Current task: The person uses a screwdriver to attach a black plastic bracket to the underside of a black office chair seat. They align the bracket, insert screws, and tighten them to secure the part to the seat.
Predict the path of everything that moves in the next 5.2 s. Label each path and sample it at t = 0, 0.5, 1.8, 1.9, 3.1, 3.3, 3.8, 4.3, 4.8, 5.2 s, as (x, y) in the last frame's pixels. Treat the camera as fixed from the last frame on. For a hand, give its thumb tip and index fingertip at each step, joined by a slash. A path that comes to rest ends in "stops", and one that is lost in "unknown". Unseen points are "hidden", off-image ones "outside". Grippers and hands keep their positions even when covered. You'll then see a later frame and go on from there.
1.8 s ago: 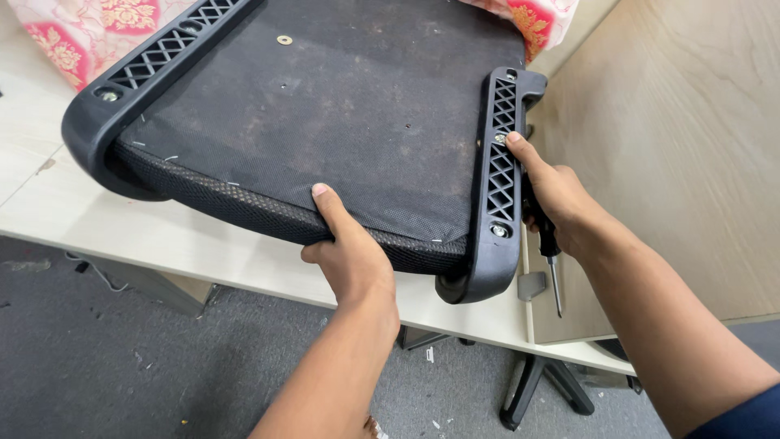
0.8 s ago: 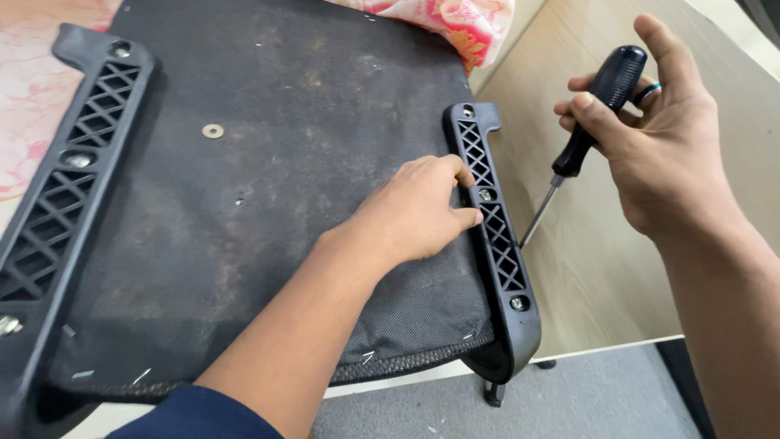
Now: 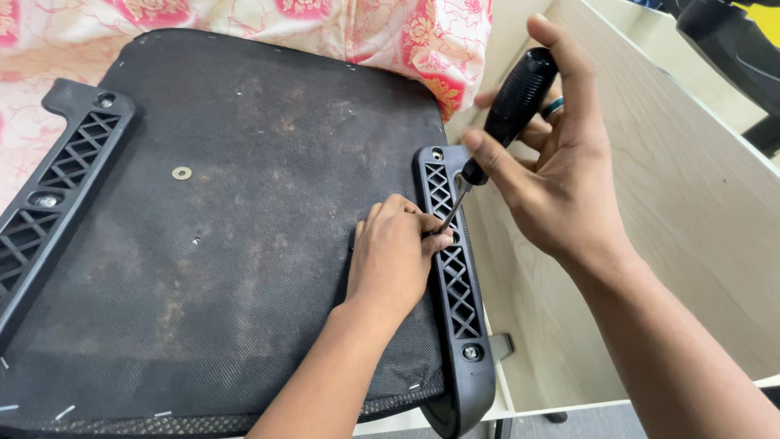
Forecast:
black-handled screwdriver: (490, 146) (521, 160) (529, 176) (519, 174) (526, 165) (523, 163) (515, 166) (507, 163) (517, 164) (527, 168)
black plastic lattice bracket: (453, 266) (444, 265) (437, 260) (435, 259) (446, 260) (440, 253) stops
silver screw: (446, 234) (458, 245) (493, 264) (488, 262) (485, 251) (488, 254) (494, 257) (483, 250) (478, 248) (473, 247)
left hand: (449, 239)/(441, 231) (446, 254)/(438, 232) (449, 239)/(444, 230) (448, 235)/(444, 226) (466, 242)/(436, 214) (490, 272)/(421, 248) (484, 278)/(420, 235) (485, 277)/(419, 234) (480, 275)/(417, 232) (477, 272)/(415, 229)
right hand: (475, 135)/(537, 31) (504, 149)/(568, 52) (517, 141)/(574, 70) (504, 135)/(558, 72) (535, 113)/(541, 114) (540, 122)/(530, 108) (521, 100)/(526, 100) (511, 73)/(541, 113) (537, 98)/(536, 97) (551, 104)/(551, 117)

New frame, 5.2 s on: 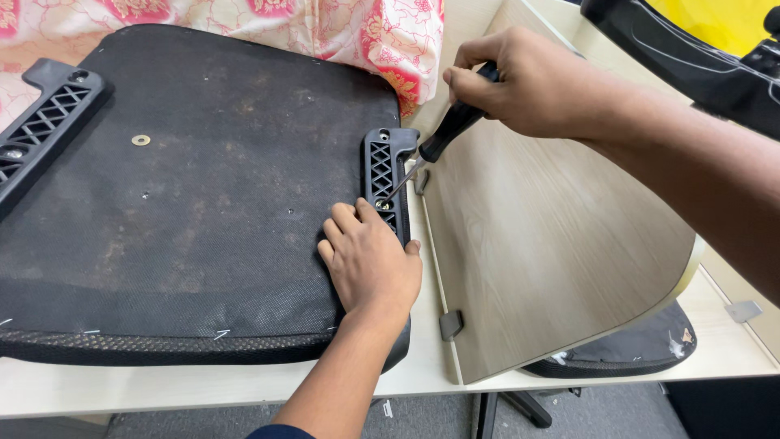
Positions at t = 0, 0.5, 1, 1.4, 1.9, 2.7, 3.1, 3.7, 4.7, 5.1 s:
black-handled screwdriver: (440, 139) (431, 145) (445, 147) (438, 149) (417, 135) (414, 140) (425, 140) (429, 146) (422, 146) (421, 146)
left hand: (412, 243)/(355, 203) (410, 211)/(361, 196) (394, 207)/(383, 199) (405, 198)/(378, 204) (398, 195)/(379, 205) (397, 196)/(377, 204) stops
right hand: (449, 78)/(459, 94) (438, 96)/(440, 93) (460, 91)/(482, 114) (444, 99)/(457, 97) (401, 89)/(415, 57) (404, 93)/(416, 53) (424, 61)/(469, 99) (427, 92)/(454, 91) (414, 104)/(426, 74) (412, 77)/(435, 102)

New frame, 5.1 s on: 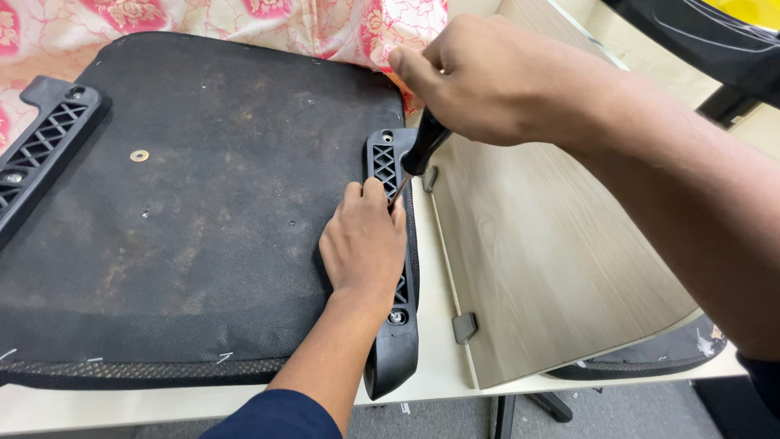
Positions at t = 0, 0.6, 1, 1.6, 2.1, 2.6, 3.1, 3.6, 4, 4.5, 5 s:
left hand: (399, 203)/(378, 209) (406, 196)/(393, 197) (407, 195)/(391, 196) (407, 195)/(391, 198) (409, 195)/(393, 199) (403, 206)/(393, 200) (405, 215)/(390, 205) (400, 212)/(385, 206) (394, 210)/(380, 210) (394, 208)/(379, 209) (396, 210)/(389, 203)
right hand: (408, 73)/(436, 98) (425, 86)/(424, 53) (417, 65)/(465, 91) (414, 56)/(455, 86) (432, 73)/(461, 76) (426, 79)/(434, 46) (437, 57)/(461, 74) (430, 62)/(461, 71) (428, 59)/(456, 69) (426, 88)/(467, 96) (402, 82)/(436, 75)

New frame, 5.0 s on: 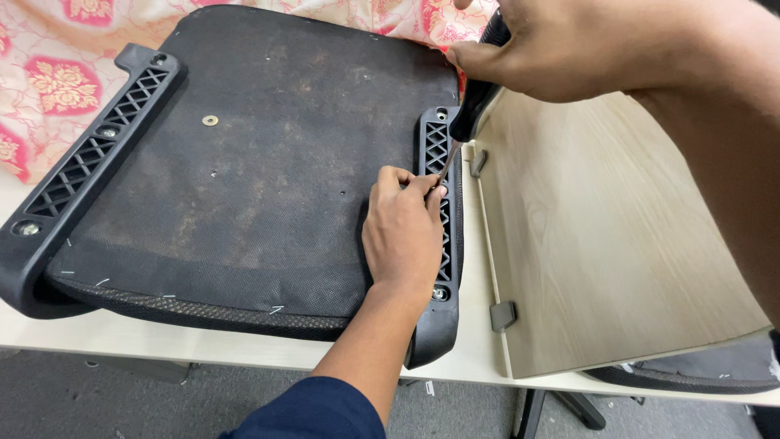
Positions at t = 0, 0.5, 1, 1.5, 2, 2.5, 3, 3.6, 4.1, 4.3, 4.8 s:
black-handled screwdriver: (469, 113) (475, 128) (481, 128) (483, 126) (474, 116) (481, 118) (486, 129) (496, 131) (498, 127) (502, 130) (507, 133)
right hand: (457, 54)/(492, 48) (469, 47)/(511, 54) (476, 57)/(500, 33) (481, 64)/(496, 28) (472, 48)/(485, 28) (481, 46)/(483, 38) (482, 61)/(485, 59) (504, 57)/(496, 67) (523, 40)/(514, 57) (527, 36)/(517, 63) (532, 47)/(531, 55)

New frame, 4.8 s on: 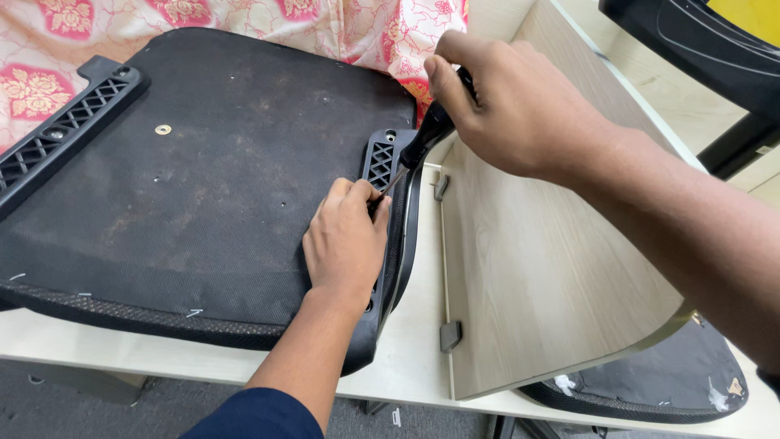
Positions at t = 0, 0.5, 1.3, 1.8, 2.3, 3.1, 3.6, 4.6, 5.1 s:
black-handled screwdriver: (420, 144) (432, 145) (419, 129) (418, 136) (415, 135) (422, 137) (415, 133) (395, 137) (398, 139)
left hand: (385, 199)/(373, 203) (387, 201)/(375, 204) (388, 200)/(374, 206) (385, 205)/(377, 209) (385, 204)/(374, 208) (383, 201)/(383, 196) (384, 200)/(388, 196) (386, 206)/(374, 206) (387, 204)/(376, 205)
right hand: (430, 66)/(442, 75) (443, 76)/(452, 80) (425, 56)/(435, 70) (430, 71)/(443, 65) (423, 78)/(440, 74) (427, 58)/(449, 85) (423, 63)/(449, 85) (380, 96)/(402, 97) (389, 84)/(405, 88)

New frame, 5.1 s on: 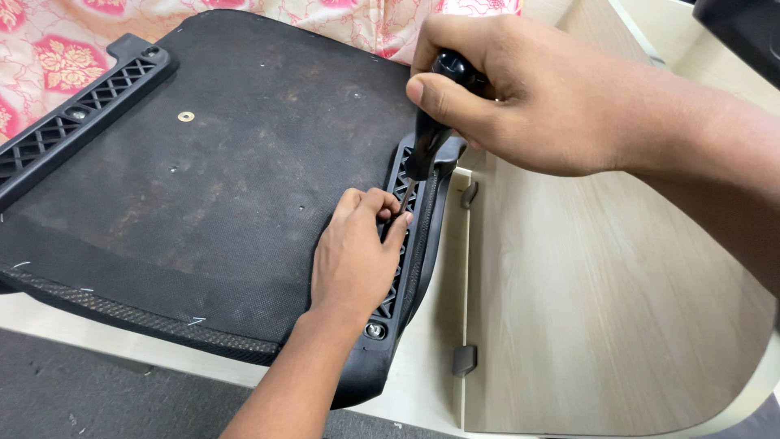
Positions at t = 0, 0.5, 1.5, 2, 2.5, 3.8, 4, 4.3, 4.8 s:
black-handled screwdriver: (423, 151) (443, 153) (452, 157) (456, 158) (459, 159) (458, 152) stops
right hand: (419, 87)/(438, 93) (455, 92)/(458, 104) (462, 86)/(471, 72) (467, 90)/(476, 75) (466, 78)/(472, 86) (477, 73)/(489, 99) (474, 77)/(474, 75) (462, 75)/(468, 75) (468, 78)/(477, 80)

